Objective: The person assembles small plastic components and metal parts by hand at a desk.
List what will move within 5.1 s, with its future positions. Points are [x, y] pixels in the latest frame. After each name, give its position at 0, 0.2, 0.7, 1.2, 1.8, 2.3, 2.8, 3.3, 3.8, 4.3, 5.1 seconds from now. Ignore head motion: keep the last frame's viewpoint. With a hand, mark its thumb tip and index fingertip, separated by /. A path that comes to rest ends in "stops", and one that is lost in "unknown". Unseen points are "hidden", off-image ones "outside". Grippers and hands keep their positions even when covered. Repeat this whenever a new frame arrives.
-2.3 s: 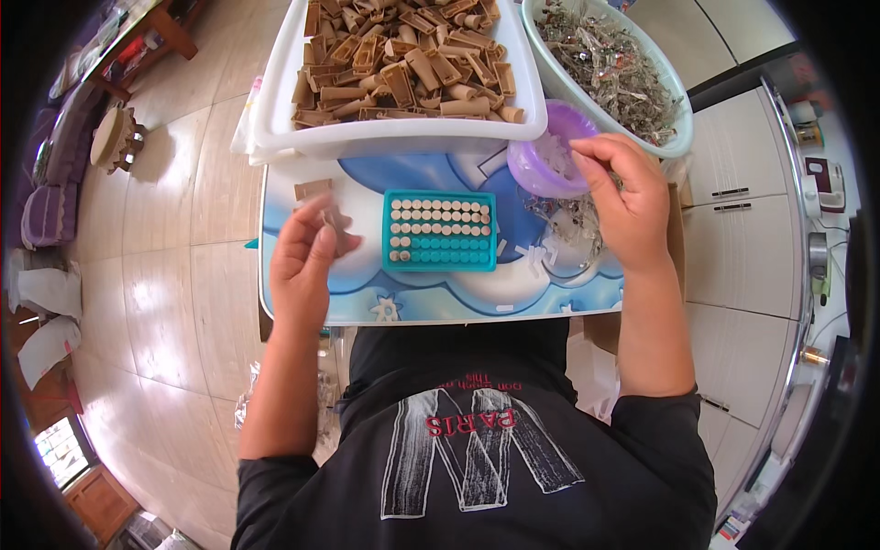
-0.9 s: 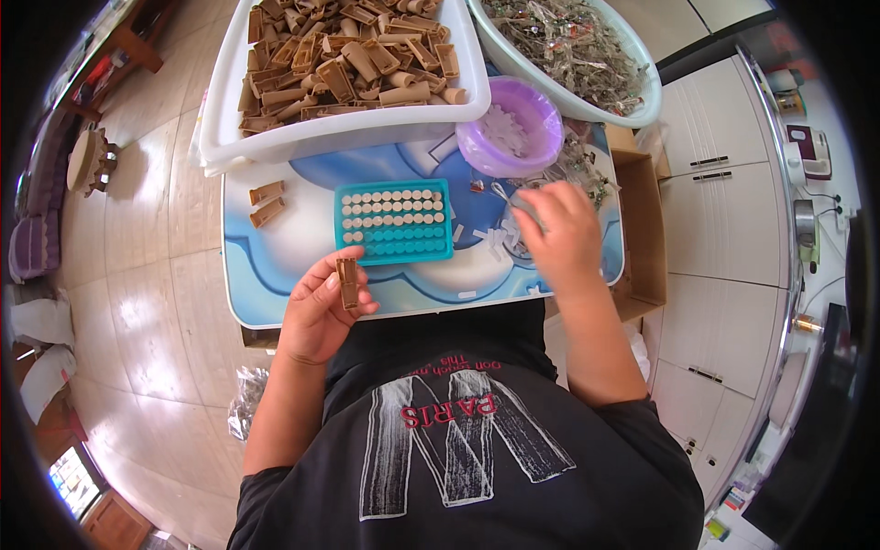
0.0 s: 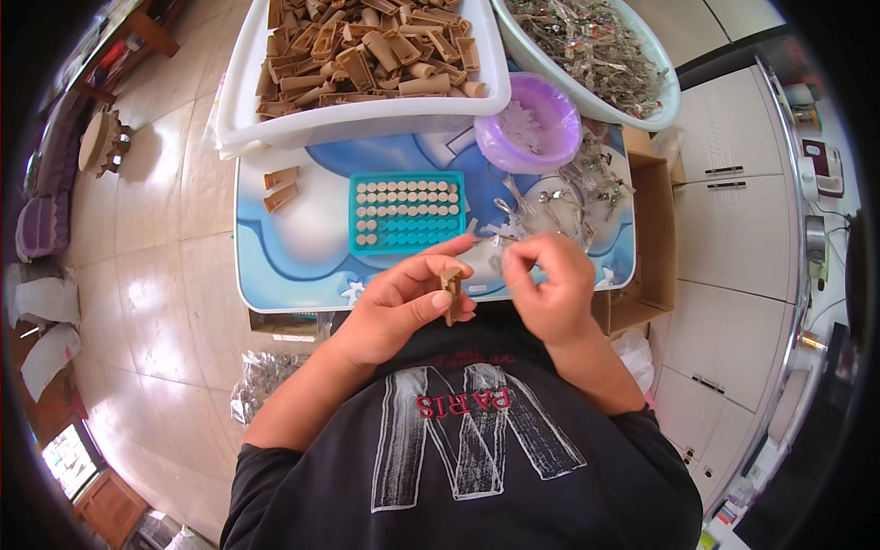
brown plastic half shell: [451, 294] [442, 295] [431, 320] [431, 297] [430, 298] [405, 265] [394, 268] [398, 281] [375, 285] [367, 277] [367, 275]
LED wire string with contact board: [498, 258] [461, 296] [449, 303] [420, 336] [407, 336] [408, 269] [420, 316] [416, 331] [393, 334] [390, 328] [387, 325]
silver button battery: [371, 239] [371, 239] [371, 239] [371, 239] [371, 239] [371, 239] [371, 239] [371, 239] [371, 239] [368, 257] [367, 267]
left hand: [445, 295]/[465, 265] [434, 295]/[453, 268] [430, 330]/[451, 305] [416, 286]/[438, 265] [419, 279]/[441, 265] [395, 264]/[398, 238] [378, 259]/[388, 240] [385, 268]/[398, 251] [361, 272]/[375, 254] [351, 263]/[363, 254] [353, 263]/[364, 254]
right hand: [514, 252]/[522, 255] [473, 295]/[483, 297] [463, 289]/[462, 279] [445, 283]/[447, 275] [445, 283]/[441, 275] [395, 311]/[428, 213] [420, 297]/[416, 277] [412, 311]/[407, 289] [405, 259]/[398, 244] [381, 256]/[384, 250] [385, 239]/[386, 235]

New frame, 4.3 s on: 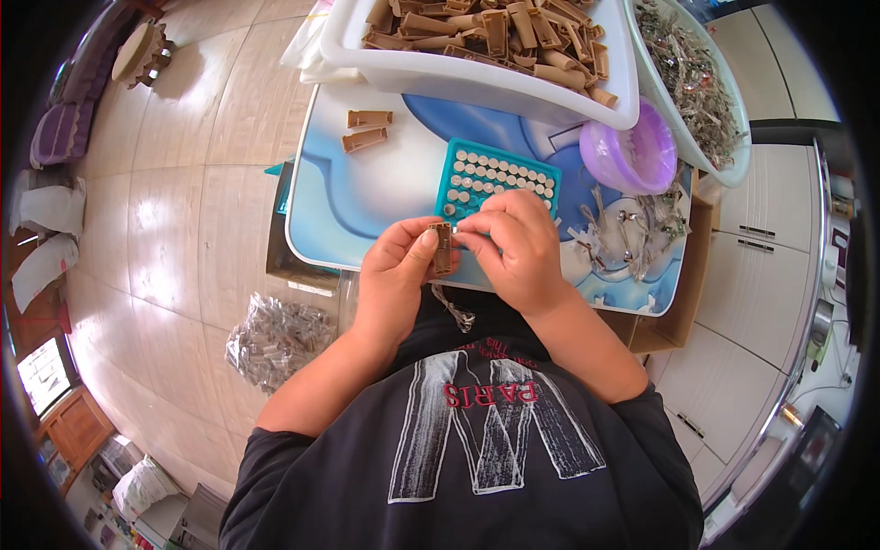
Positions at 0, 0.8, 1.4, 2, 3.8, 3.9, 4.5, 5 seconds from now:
brown plastic half shell: [441, 249] [442, 247] [442, 248] [441, 253] [439, 246] [438, 248] [482, 264] [489, 264]
brown plastic half shell: [364, 139] [364, 139] [364, 139] [364, 139] [366, 138] [378, 146] [502, 260] [508, 272]
LED wire string with contact board: [454, 308] [452, 304] [448, 305] [444, 307] [449, 304] [450, 305] [472, 327] [478, 328]
silver button battery: [450, 210] [450, 210] [449, 208] [443, 235] hidden hidden hidden hidden
left hand: [429, 231]/[440, 224] [430, 231]/[441, 224] [432, 231]/[443, 224] [431, 232]/[444, 223] [433, 226]/[445, 224] [432, 225]/[444, 223] [486, 240]/[497, 237] [469, 229]/[501, 232]
right hand: [466, 232]/[475, 227] [473, 215]/[479, 212] [462, 209]/[464, 200] [456, 236]/[462, 231] [387, 156]/[377, 144] [394, 162]/[383, 146] [502, 273]/[511, 225] [494, 303]/[523, 246]

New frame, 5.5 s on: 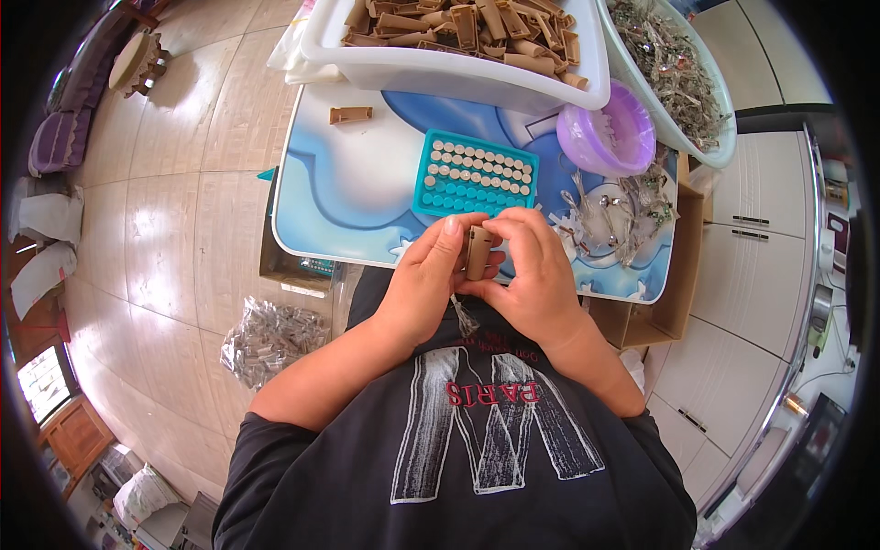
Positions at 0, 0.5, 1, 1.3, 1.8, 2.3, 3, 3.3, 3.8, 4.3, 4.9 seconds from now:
brown plastic half shell: [466, 252] [480, 258] [508, 265] [495, 270] [476, 270] [471, 264] [463, 257] [468, 258] stops
brown plastic half shell: [478, 253] [485, 254] [512, 261] [500, 267] [481, 268] [476, 262] [468, 256] [473, 257] stops
LED wire string with contact board: [463, 315] hidden hidden hidden [455, 322] [449, 315] [445, 312] [453, 321] stops
small white plastic tab: hidden hidden hidden [536, 210] [536, 210] [536, 210] [534, 215] [532, 226] [492, 253] stops
left hand: [450, 218]/[486, 220] [485, 269]/[486, 218] [489, 275]/[485, 259] [487, 260]/[498, 247] [481, 247]/[498, 243] [474, 238]/[488, 237] [466, 231]/[480, 230] [462, 231]/[482, 231] [463, 235]/[482, 236] [466, 235]/[486, 237] [472, 234]/[492, 235]
right hand: [471, 284]/[493, 225] [488, 277]/[498, 225] [526, 269]/[520, 245] [524, 276]/[532, 244] [578, 242]/[582, 232] [555, 210]/[550, 196] [546, 225]/[550, 226] [546, 237]/[551, 228] [507, 269]/[508, 251] [508, 266]/[508, 249] [503, 256]/[507, 250]

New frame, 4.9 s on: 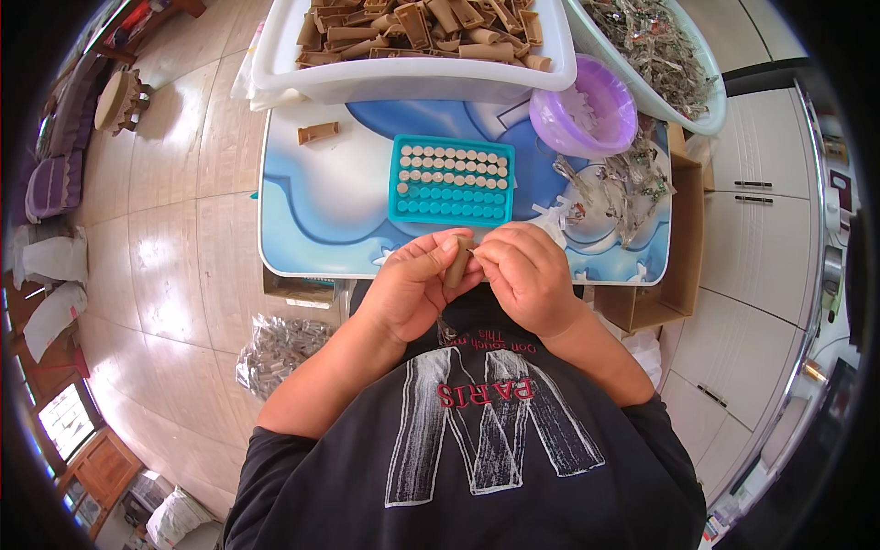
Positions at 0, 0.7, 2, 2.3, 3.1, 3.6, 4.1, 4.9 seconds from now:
brown plastic half shell: hidden hidden hidden [518, 221] [465, 259] hidden hidden hidden
LED wire string with contact board: hidden hidden hidden hidden [635, 204] [641, 206] [623, 208] [618, 197]
LED wire string with copper-coloured board: hidden hidden hidden hidden [653, 194] [685, 182] [644, 205] [608, 233]
left hand: [450, 236]/[472, 235] [453, 241]/[475, 238] outside [500, 199]/[500, 182] [464, 225]/[487, 221] [512, 245]/[523, 242] [616, 216]/[613, 227] [606, 206]/[605, 209]
right hand: [485, 255]/[487, 249] [482, 261]/[485, 248] [685, 237]/[692, 228] [545, 269]/[565, 229] [651, 202]/[652, 198] [678, 196]/[672, 187] [657, 211]/[648, 201] [629, 231]/[633, 216]

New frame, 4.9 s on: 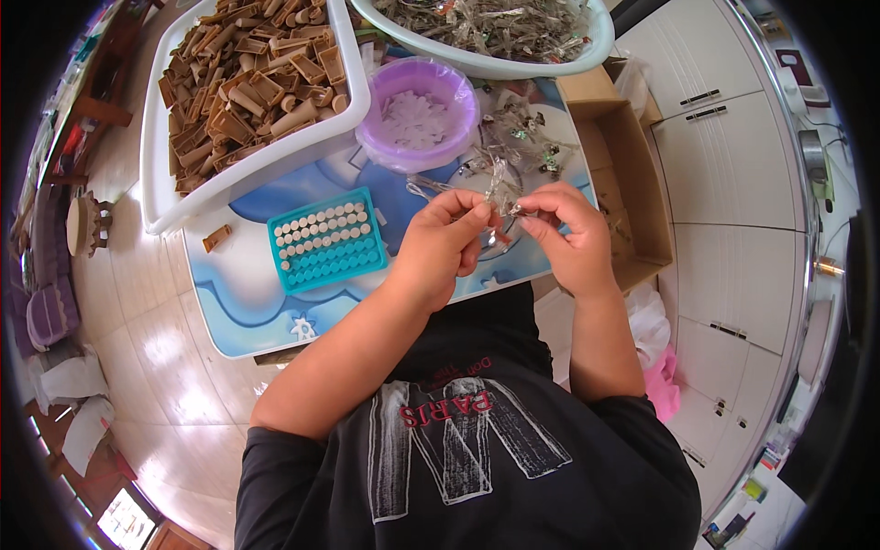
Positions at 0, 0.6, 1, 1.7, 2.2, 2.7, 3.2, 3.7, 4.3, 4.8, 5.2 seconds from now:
brown plastic half shell: hidden [455, 232] [460, 231] [451, 225] [442, 222] [416, 227] [413, 276] [389, 273] [362, 264] [372, 288] [352, 299]
LED wire string with contact board: [498, 188] [491, 199] [491, 206] [493, 201] [481, 185] [447, 189] [453, 257] [428, 249] [399, 273] [413, 306] [426, 345]
LED wire string with copper-coloured board: [499, 231] [469, 251] [472, 267] [483, 243] [508, 236] [486, 200] stops
left hand: [485, 204]/[488, 207] [492, 215]/[490, 221] [500, 225]/[490, 229] [484, 217]/[484, 216] [480, 211]/[476, 212] [448, 210]/[445, 211] [454, 272]/[448, 270] [431, 259]/[434, 253] [387, 234]/[402, 238] [403, 269]/[418, 274] [382, 286]/[389, 261]
right hand: [525, 219]/[523, 202] [525, 233]/[523, 205] [519, 235]/[513, 213] [523, 239]/[527, 234] [524, 237]/[535, 234] [518, 224]/[523, 201] [453, 249]/[450, 218] [444, 253]/[446, 247] [427, 269]/[404, 235] [457, 228]/[442, 245] [404, 285]/[406, 310]

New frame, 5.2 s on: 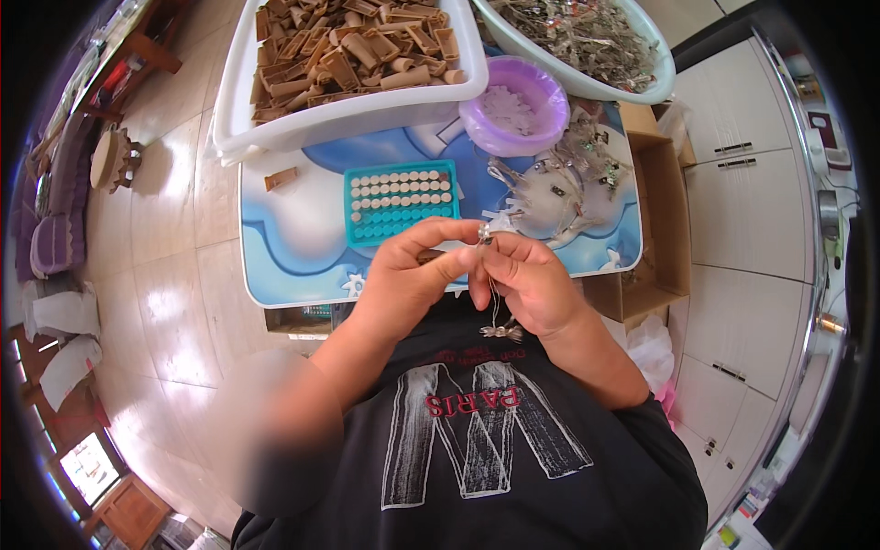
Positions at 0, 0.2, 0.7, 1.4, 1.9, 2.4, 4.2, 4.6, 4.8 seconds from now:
brown plastic half shell: [429, 256] [423, 254] [428, 261] [434, 271] [422, 274] [429, 274] [412, 237] stops
LED wire string with contact board: [496, 309] [468, 317] [454, 324] [459, 329] [447, 318] [439, 339] [441, 291] [441, 297] [437, 306]
left hand: [466, 247]/[470, 227] [462, 242]/[468, 242] [448, 237]/[457, 251] [468, 259]/[467, 262] [414, 233]/[435, 222] [409, 230]/[434, 214] [404, 226]/[407, 208] stops
right hand: [489, 248]/[483, 273] [468, 260]/[465, 276] [454, 283]/[466, 291] [483, 250]/[489, 245] [462, 263]/[466, 258] [445, 253]/[450, 249] [438, 282]/[453, 257] [447, 278]/[454, 264] [438, 288]/[439, 266]

